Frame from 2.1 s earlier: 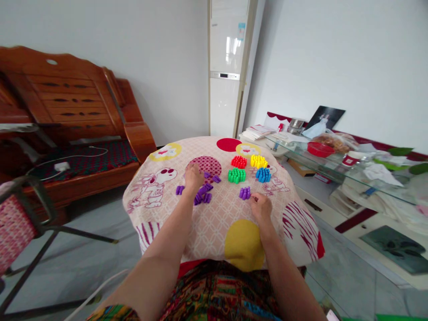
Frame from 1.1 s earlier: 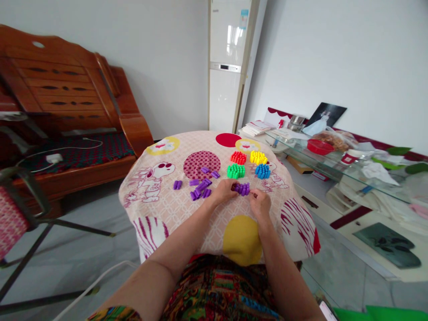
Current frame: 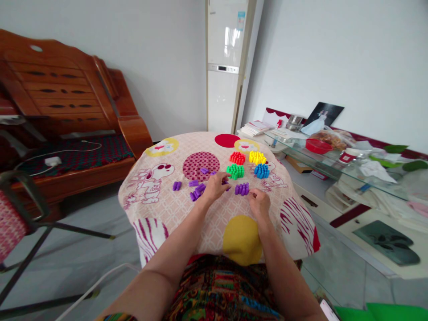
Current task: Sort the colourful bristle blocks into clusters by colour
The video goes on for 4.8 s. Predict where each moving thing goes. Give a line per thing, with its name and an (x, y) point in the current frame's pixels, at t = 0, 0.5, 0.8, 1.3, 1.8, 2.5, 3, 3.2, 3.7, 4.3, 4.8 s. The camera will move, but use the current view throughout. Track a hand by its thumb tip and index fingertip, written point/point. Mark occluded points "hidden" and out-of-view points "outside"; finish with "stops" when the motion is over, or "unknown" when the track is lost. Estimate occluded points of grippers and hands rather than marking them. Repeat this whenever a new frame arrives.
purple bristle block: (227, 187) (238, 193) (239, 190) (238, 193) (238, 193) hidden hidden hidden hidden hidden hidden
purple bristle block: (214, 173) (214, 173) (214, 173) hidden hidden (237, 181) (239, 183) (239, 183) hidden hidden hidden
left hand: (228, 186)/(230, 178) (240, 197)/(242, 196) (239, 194)/(243, 189) (221, 177)/(225, 169) (227, 177)/(226, 179) (239, 179)/(240, 182) (211, 169)/(215, 164) (208, 169)/(209, 163) (225, 170)/(222, 171) (226, 174)/(227, 170) (226, 176)/(228, 166)

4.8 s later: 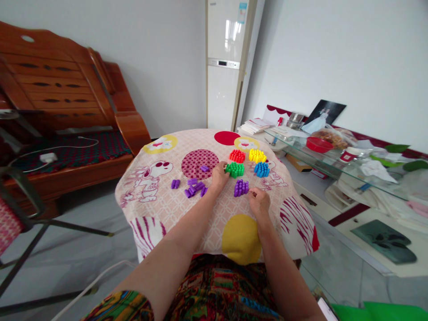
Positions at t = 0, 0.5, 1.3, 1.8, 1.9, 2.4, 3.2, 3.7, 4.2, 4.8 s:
purple bristle block: (205, 168) (216, 173) (232, 181) (234, 185) (234, 185) (234, 185) hidden hidden hidden hidden
purple bristle block: (192, 182) (192, 182) (192, 182) (192, 182) (192, 182) (197, 175) (232, 189) hidden hidden hidden
purple bristle block: hidden hidden (199, 186) (199, 186) (199, 186) (199, 186) (199, 186) (202, 182) (205, 178) (228, 182)
left hand: (226, 174)/(228, 164) (208, 171)/(210, 170) (232, 186)/(237, 179) (224, 182)/(231, 172) (217, 177)/(220, 169) (200, 179)/(201, 176) (229, 183)/(231, 185) (213, 181)/(214, 177) (204, 183)/(210, 177) (226, 187)/(233, 181)

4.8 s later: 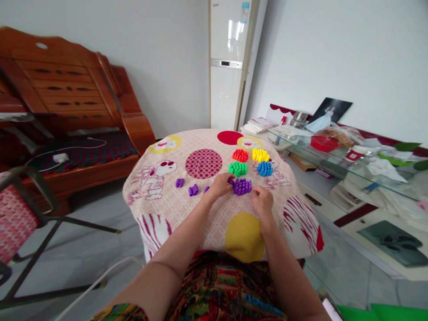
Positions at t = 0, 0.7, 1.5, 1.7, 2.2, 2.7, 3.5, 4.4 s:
purple bristle block: (193, 190) (193, 190) (225, 175) (237, 167) (245, 179) (243, 180) hidden hidden
purple bristle block: (207, 189) (207, 189) (207, 189) (207, 189) (207, 189) (207, 189) (217, 181) (240, 176)
left hand: (230, 186)/(236, 180) (197, 186)/(198, 182) (227, 178)/(231, 173) (235, 171)/(242, 168) (242, 176)/(250, 179) (218, 166)/(227, 163) (218, 185)/(221, 180) (232, 177)/(243, 177)

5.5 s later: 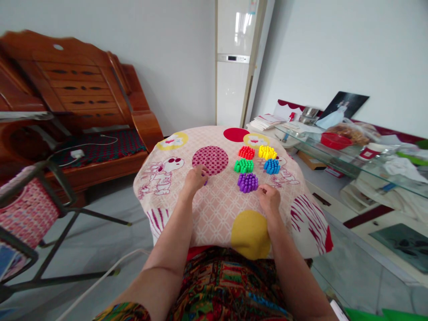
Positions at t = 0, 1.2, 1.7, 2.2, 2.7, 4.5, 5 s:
purple bristle block: (204, 174) (228, 180) (238, 179) (238, 179) hidden hidden hidden
cluster of red bristle blocks: (247, 152) (247, 152) (247, 152) (247, 152) (247, 152) (247, 152) (229, 154)
cluster of yellow bristle blocks: (267, 152) (267, 152) (267, 152) (267, 152) (267, 152) (267, 154) (242, 161)
left hand: (206, 177)/(208, 172) (231, 185)/(231, 182) (240, 173)/(238, 180) (233, 169)/(233, 175) (257, 181)/(255, 172) (203, 151)/(200, 152) (205, 151)/(203, 153)
right hand: (260, 190)/(257, 189) (260, 190)/(256, 190) (260, 189)/(256, 189) (260, 189)/(256, 189) (261, 189)/(255, 190) (278, 145)/(280, 146) (232, 148)/(230, 146)

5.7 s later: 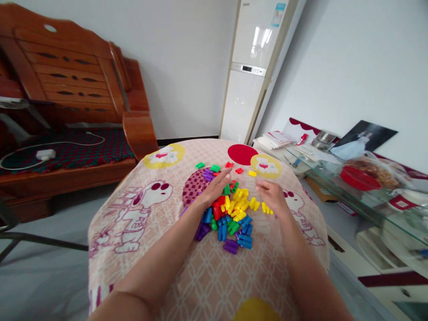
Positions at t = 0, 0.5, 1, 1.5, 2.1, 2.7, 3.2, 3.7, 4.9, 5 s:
cluster of yellow bristle blocks: (239, 204) (237, 204) (219, 190) hidden hidden hidden hidden hidden hidden hidden
left hand: (229, 176)/(232, 169) (208, 214)/(207, 190) (213, 217)/(210, 197) (231, 206)/(236, 190) (204, 254)/(213, 245) (178, 250)/(180, 215) (209, 201)/(213, 181) (206, 193)/(222, 188) (195, 178)/(194, 168) (195, 178)/(194, 168)
right hand: (256, 188)/(253, 185) (244, 202)/(242, 198) (220, 185)/(220, 176) (247, 184)/(243, 181) (248, 264)/(239, 257) (251, 188)/(252, 182) (225, 186)/(223, 179) (242, 185)/(236, 179) (227, 166)/(224, 165) (223, 168)/(220, 168)

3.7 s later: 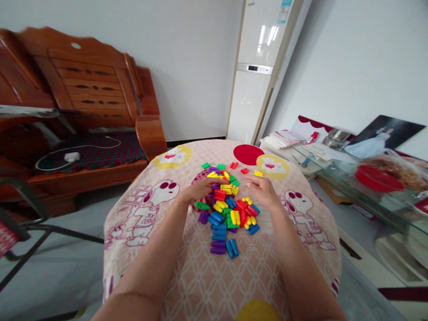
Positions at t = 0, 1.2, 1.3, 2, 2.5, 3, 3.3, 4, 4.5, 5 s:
green bristle block: hidden hidden hidden (241, 185) (241, 185) (243, 187) (245, 185) (288, 181) stops
green bristle block: hidden hidden hidden hidden hidden hidden hidden (241, 194) (241, 194) (247, 183)
left hand: (211, 192)/(227, 188) (201, 177)/(200, 168) (201, 177)/(200, 168) (206, 170)/(200, 162) (227, 177)/(230, 176) (219, 179)/(222, 180) (225, 174)/(228, 170) (223, 179)/(225, 176) stops
right hand: (246, 185)/(241, 178) (232, 166)/(229, 165) (228, 167)/(225, 167) (262, 182)/(258, 180) (255, 185)/(251, 180) (246, 189)/(241, 185) (250, 186)/(246, 185) (288, 185)/(286, 183) (262, 185)/(256, 183) (251, 187)/(247, 184)

